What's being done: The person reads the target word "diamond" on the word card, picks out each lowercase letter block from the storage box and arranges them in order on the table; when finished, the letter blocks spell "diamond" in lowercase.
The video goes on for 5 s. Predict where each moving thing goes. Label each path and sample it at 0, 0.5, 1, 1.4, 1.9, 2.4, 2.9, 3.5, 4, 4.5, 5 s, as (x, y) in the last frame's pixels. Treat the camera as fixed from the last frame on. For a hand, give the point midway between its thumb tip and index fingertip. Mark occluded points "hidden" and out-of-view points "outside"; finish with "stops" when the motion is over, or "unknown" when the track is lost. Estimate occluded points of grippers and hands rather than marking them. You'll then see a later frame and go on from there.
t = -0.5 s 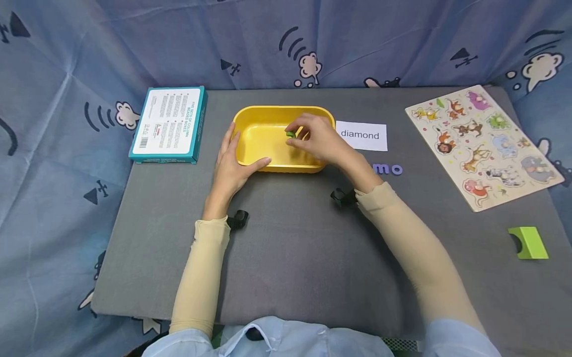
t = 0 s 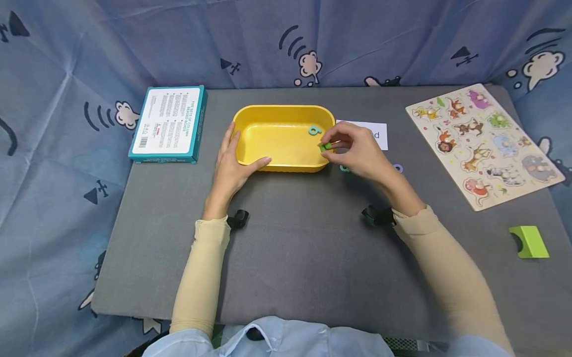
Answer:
green letter n block: (327, 147) (377, 149) (414, 158) (413, 167) (411, 168) hidden hidden (410, 169) stops
right hand: (332, 150) (378, 150) (414, 159) (417, 166) (414, 166) (412, 159) (367, 137) (327, 131) (320, 134) stops

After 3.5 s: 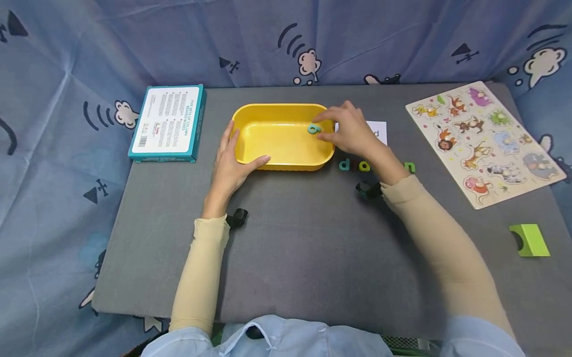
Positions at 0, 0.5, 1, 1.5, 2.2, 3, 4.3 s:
teal letter d block: (314, 129) (313, 129) (314, 136) (313, 131) (343, 120) (412, 147) (422, 167)
right hand: (326, 130) (319, 133) (321, 136) (320, 132) (349, 122) (415, 152) (431, 168)

